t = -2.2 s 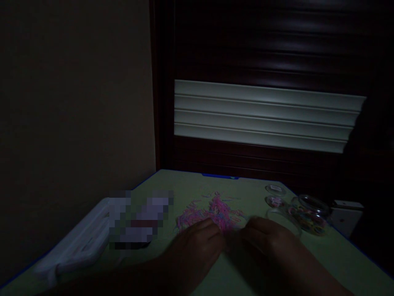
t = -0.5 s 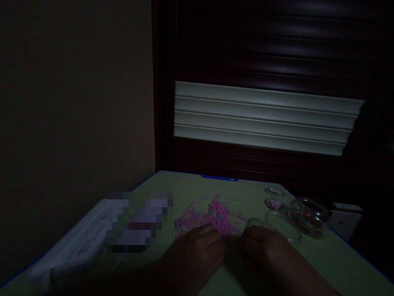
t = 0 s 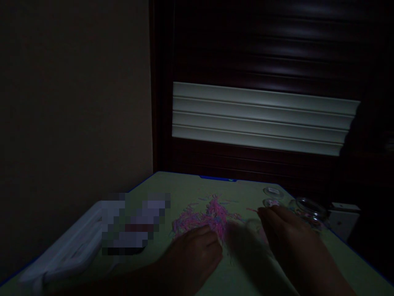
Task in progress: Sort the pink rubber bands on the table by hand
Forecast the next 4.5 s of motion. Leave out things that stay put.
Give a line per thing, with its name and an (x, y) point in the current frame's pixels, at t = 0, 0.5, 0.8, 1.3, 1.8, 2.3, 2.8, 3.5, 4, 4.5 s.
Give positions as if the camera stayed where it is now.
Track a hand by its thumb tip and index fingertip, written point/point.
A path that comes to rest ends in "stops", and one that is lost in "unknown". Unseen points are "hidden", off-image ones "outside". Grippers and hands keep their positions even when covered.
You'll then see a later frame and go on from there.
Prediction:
pink rubber band: (253, 210) (279, 210) (275, 216) hidden hidden hidden hidden hidden hidden hidden
left hand: (220, 255)/(216, 263) (217, 254)/(216, 263) (218, 254)/(215, 263) (218, 254)/(215, 263) (215, 245)/(217, 252) (213, 243)/(216, 242) (207, 241)/(209, 244) (201, 238)/(205, 242) (206, 235)/(209, 238) (197, 238)/(210, 235)
right hand: (271, 223)/(257, 216) (300, 224)/(283, 218) (298, 228)/(279, 216) (281, 227)/(263, 215) (252, 248)/(244, 253) (250, 249)/(242, 253) stops

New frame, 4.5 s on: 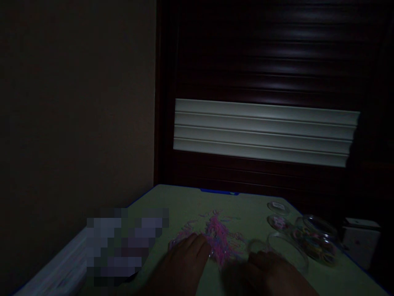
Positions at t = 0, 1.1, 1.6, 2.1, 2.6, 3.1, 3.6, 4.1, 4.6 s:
pink rubber band: hidden (228, 267) (232, 263) (245, 244) (283, 234) (281, 235) hidden hidden hidden
left hand: (196, 263)/(209, 259) (221, 265)/(221, 280) (223, 271)/(223, 284) (222, 268)/(223, 283) (222, 269)/(223, 283) (223, 271)/(223, 283) (222, 270)/(223, 282) (223, 278)/(225, 291) (205, 256)/(210, 265)

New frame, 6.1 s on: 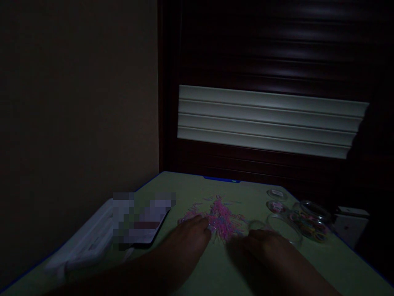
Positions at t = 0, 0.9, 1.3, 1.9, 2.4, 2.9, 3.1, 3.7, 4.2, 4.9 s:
pink rubber band: hidden (228, 243) (232, 241) (231, 240) (232, 241) (236, 236) (248, 221) (278, 213) (279, 218) hidden
left hand: (201, 238)/(207, 245) (219, 246)/(221, 251) (226, 249)/(226, 252) (227, 252)/(228, 253) stops
right hand: (249, 254)/(244, 260) (251, 255)/(246, 261) (251, 253)/(246, 258) (246, 254)/(237, 253) (251, 253)/(239, 255) (256, 247)/(246, 251) (269, 233)/(253, 226) (297, 228)/(281, 215) (299, 232)/(281, 222) (268, 230)/(259, 232)

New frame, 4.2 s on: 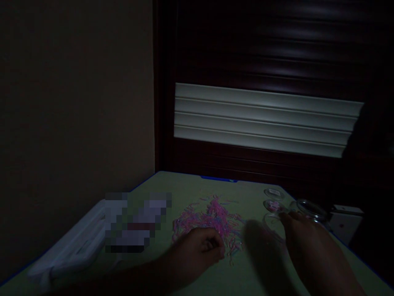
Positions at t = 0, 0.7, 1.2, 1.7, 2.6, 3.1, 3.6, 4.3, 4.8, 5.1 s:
pink rubber band: hidden hidden hidden hidden hidden hidden (226, 251) (227, 243) (230, 246) (230, 245)
left hand: (224, 252)/(223, 256) (225, 253)/(223, 256) (208, 235)/(211, 245) (189, 240)/(193, 245) (186, 241)/(195, 241) (197, 242)/(203, 247) (221, 258)/(223, 258) (226, 264)/(228, 260) stops
right hand: (295, 231)/(277, 221) (265, 230)/(255, 232) (254, 248)/(244, 254) (253, 253)/(244, 256) (250, 249)/(244, 256) (251, 251)/(244, 257) (254, 252)/(246, 258) (240, 254)/(235, 257) (244, 258)/(237, 262) (245, 258)/(237, 262)

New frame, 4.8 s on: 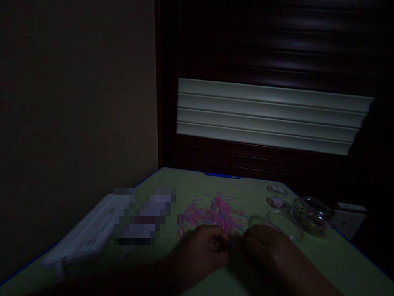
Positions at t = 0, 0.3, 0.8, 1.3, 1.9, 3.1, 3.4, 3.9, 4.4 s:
pink rubber band: (235, 240) (235, 239) (236, 235) (271, 210) (276, 213) hidden hidden hidden hidden
left hand: (228, 258)/(232, 253) (229, 257)/(234, 253) (230, 252)/(232, 252) (233, 251)/(232, 253) (231, 251)/(231, 254) (211, 232)/(215, 240) (199, 225)/(201, 232) (195, 227)/(200, 232) (202, 225)/(202, 232)
right hand: (249, 252)/(242, 256) (249, 252)/(242, 255) (255, 247)/(244, 251) (286, 222)/(274, 218) (292, 225)/(279, 222) (256, 247)/(249, 253) (255, 249)/(248, 254) (254, 249)/(246, 252) (255, 249)/(248, 255)

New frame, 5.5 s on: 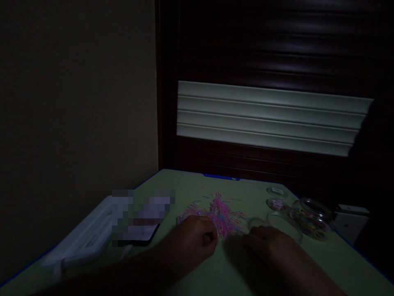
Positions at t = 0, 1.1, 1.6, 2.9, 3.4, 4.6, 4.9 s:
pink rubber band: (217, 237) (234, 247) (235, 246) (280, 215) hidden hidden hidden
left hand: (212, 242)/(216, 248) (227, 260)/(228, 260) (229, 259)/(229, 260) (226, 259)/(229, 261) (226, 260)/(229, 262) (193, 220)/(197, 227) (194, 220)/(197, 228)
right hand: (256, 252)/(247, 256) (251, 254)/(240, 257) (254, 254)/(245, 260) (295, 226)/(280, 219) (266, 231)/(255, 235) (254, 252)/(246, 257) (252, 251)/(246, 258)

